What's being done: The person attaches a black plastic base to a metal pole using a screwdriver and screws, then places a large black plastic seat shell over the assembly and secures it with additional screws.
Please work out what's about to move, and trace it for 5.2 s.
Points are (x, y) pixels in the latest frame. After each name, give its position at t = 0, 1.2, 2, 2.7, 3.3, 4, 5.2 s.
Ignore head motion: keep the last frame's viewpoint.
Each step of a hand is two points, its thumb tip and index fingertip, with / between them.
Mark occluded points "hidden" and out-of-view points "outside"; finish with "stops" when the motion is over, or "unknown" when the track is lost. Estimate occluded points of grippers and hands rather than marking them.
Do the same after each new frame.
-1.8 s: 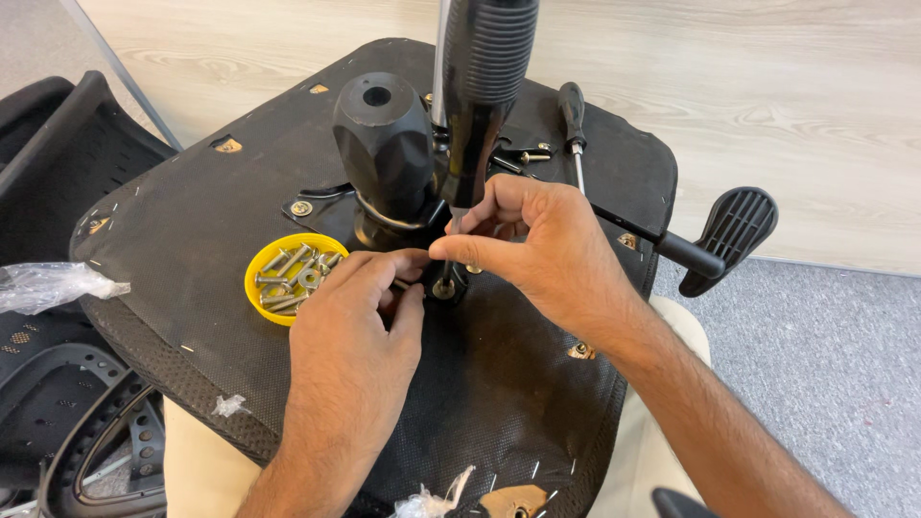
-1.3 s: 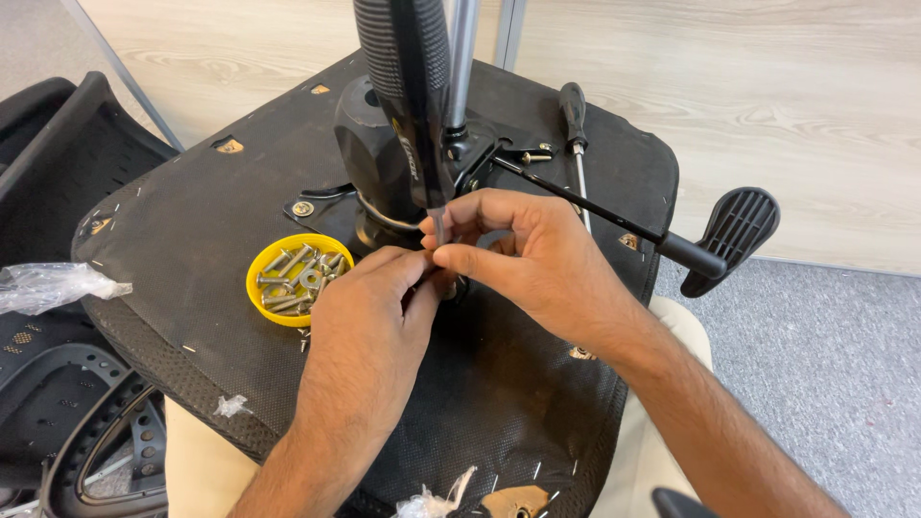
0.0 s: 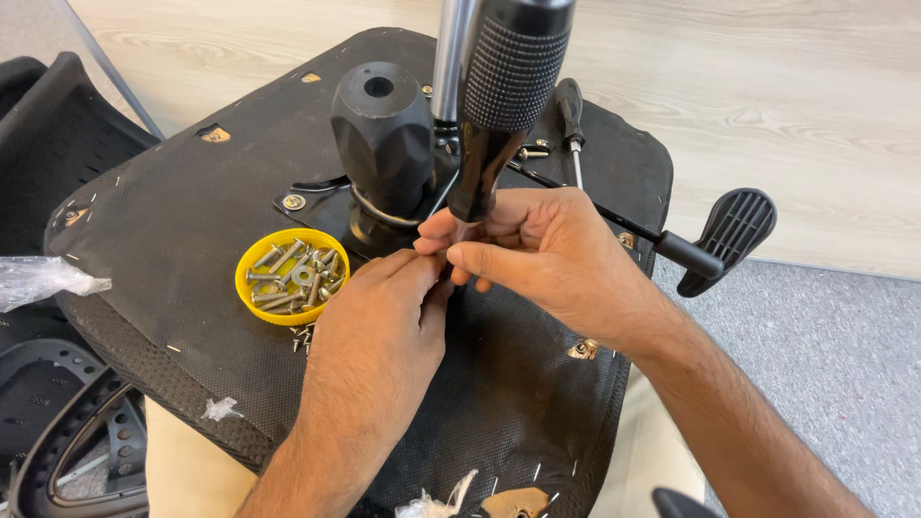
large black-handled screwdriver: (489, 141) (511, 127) (454, 138) (475, 120) (467, 134) (477, 125) (489, 151)
left hand: (445, 287)/(439, 280) (447, 280)/(441, 267) (421, 297)/(406, 257) (440, 293)/(442, 271) (455, 301)/(440, 264) (449, 291)/(443, 270) (447, 278)/(422, 255)
right hand: (458, 252)/(432, 231) (445, 246)/(440, 229) (439, 252)/(456, 246) (453, 242)/(427, 215) (449, 248)/(459, 242) (462, 241)/(443, 229) (446, 251)/(456, 241)

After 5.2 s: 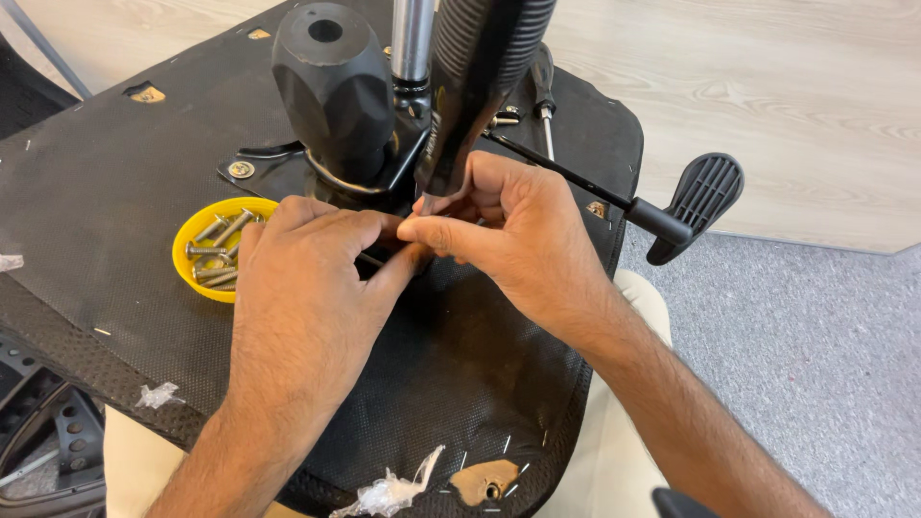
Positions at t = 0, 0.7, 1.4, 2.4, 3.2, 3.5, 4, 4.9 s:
large black-handled screwdriver: (460, 115) (470, 112) (455, 110) (441, 119) (461, 112) (465, 107) (458, 107) (471, 119)
left hand: (415, 258)/(388, 232) (409, 263)/(409, 233) (404, 256)/(409, 241) (422, 262)/(409, 232) (409, 270)/(403, 245) (408, 270)/(379, 251) (404, 273)/(390, 260) (394, 275)/(377, 244)
right hand: (414, 227)/(425, 217) (430, 213)/(408, 196) (421, 219)/(406, 194) (406, 219)/(437, 215) (423, 211)/(410, 196) (419, 213)/(414, 199) (411, 212)/(416, 203) (403, 225)/(396, 216)

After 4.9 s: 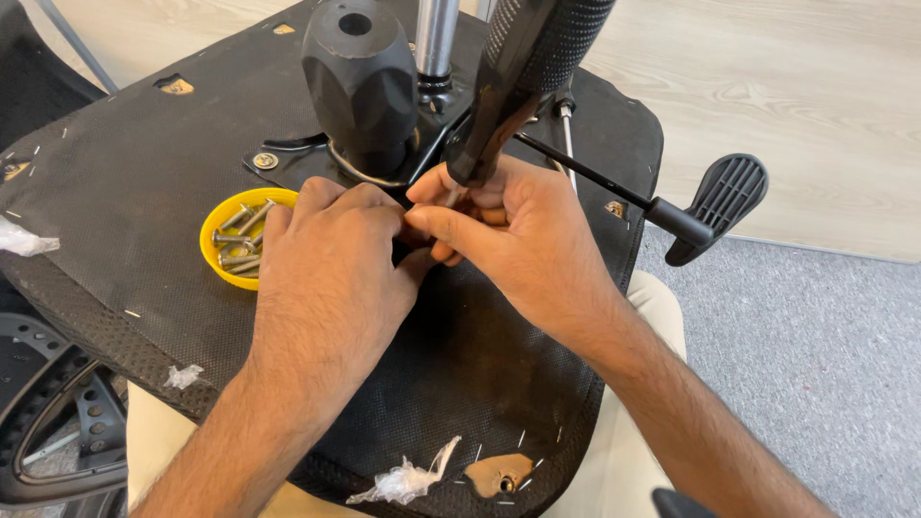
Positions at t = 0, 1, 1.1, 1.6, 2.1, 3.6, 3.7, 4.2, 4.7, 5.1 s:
large black-handled screwdriver: (498, 115) (471, 105) (478, 104) (486, 105) (503, 95) (493, 114) (493, 113) (495, 113) stops
left hand: (414, 268)/(398, 237) (425, 268)/(413, 246) (425, 269)/(416, 244) (428, 275)/(405, 238) (421, 267)/(415, 241) (428, 266)/(422, 241) (428, 266)/(419, 240) (430, 264)/(410, 244) (418, 263)/(418, 243) (419, 261)/(426, 240)
right hand: (426, 219)/(420, 210) (443, 215)/(436, 199) (443, 215)/(435, 199) (439, 220)/(435, 200) (460, 204)/(440, 193) (446, 208)/(447, 194) (445, 207)/(446, 194) (449, 215)/(435, 190) (458, 218)/(441, 207) (459, 216)/(448, 208)

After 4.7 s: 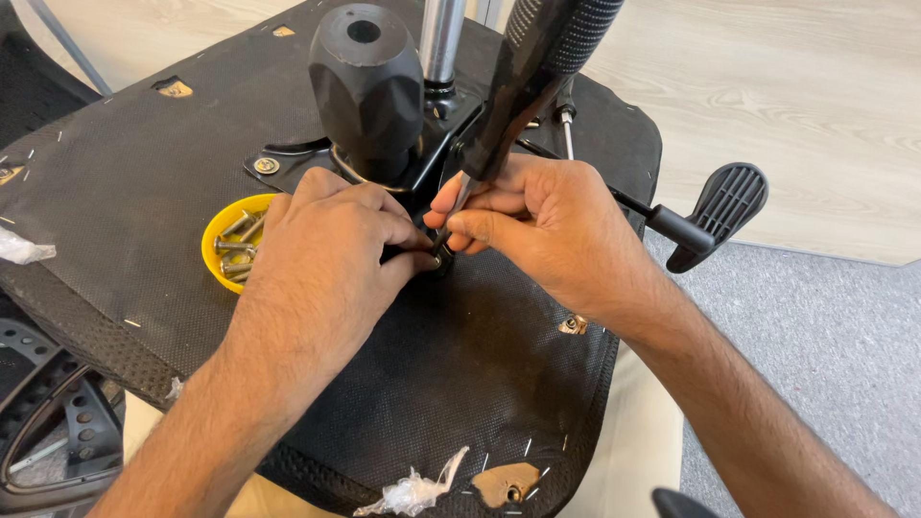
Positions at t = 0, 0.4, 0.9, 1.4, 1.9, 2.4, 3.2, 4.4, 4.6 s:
large black-handled screwdriver: (507, 115) (503, 111) (498, 108) (569, 104) (568, 92) outside (247, 2) (251, 13) (249, 10)
left hand: (420, 266)/(419, 246) (420, 264)/(427, 243) (411, 254)/(421, 244) (445, 279)/(436, 242) (420, 239)/(397, 187) (245, 94)/(251, 71) (259, 117)/(266, 103) (257, 135)/(268, 121) (256, 133)/(268, 117)
right hand: (460, 221)/(443, 209) (461, 218)/(450, 211) (454, 213)/(446, 203) (500, 193)/(491, 180) (456, 170)/(469, 125) outside outside (224, 12)/(285, 16) (226, 17)/(285, 12)

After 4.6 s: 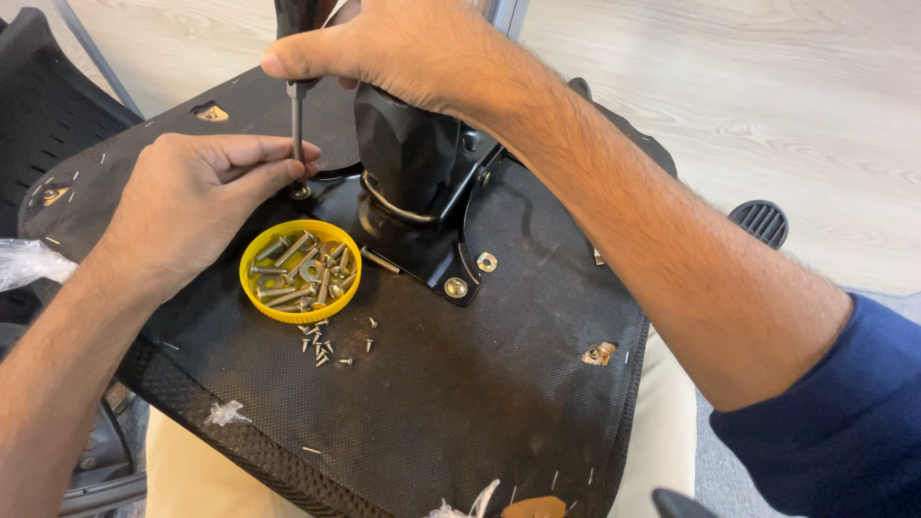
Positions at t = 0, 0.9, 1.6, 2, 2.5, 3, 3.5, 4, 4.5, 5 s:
large black-handled screwdriver: (296, 58) (301, 57) (290, 51) (297, 48) (295, 40) (301, 21) (299, 27) stops
right hand: (278, 68)/(329, 59) (260, 76)/(297, 31) (280, 72)/outside (273, 78)/outside (285, 81)/(282, 44) (276, 65)/(260, 5) (278, 81)/(306, 36) (289, 73)/(299, 27) (302, 83)/(320, 38) (279, 74)/(300, 25)

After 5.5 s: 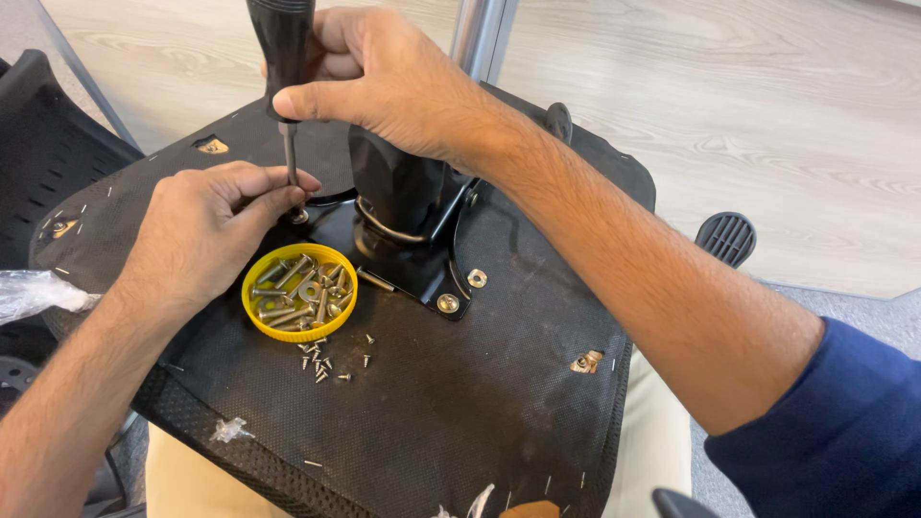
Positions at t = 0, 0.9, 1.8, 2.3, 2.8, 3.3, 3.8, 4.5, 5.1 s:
large black-handled screwdriver: (285, 75) (473, 14) (680, 258) (718, 360) (687, 218) (604, 227) (590, 228) (551, 207) (557, 227)
black chair seat with metal pole and mechanism: (383, 272) (383, 272) (418, 305) (410, 259) (371, 297) (359, 276) stops
left hand: (297, 194)/(308, 185) (253, 188)/(259, 170) outside/(689, 428) (438, 314)/(427, 267) (550, 395)/(497, 290) (479, 303)/(499, 292) (493, 316)/(507, 292) (506, 332)/(497, 307) (499, 329)/(485, 298)
right hand: (287, 107)/(285, 75) outside (676, 248)/(675, 267) (701, 348)/(715, 376) (664, 227)/(637, 222) (575, 240)/(567, 219) (551, 269)/(547, 224) (517, 291)/(505, 269) (512, 294)/(509, 280)

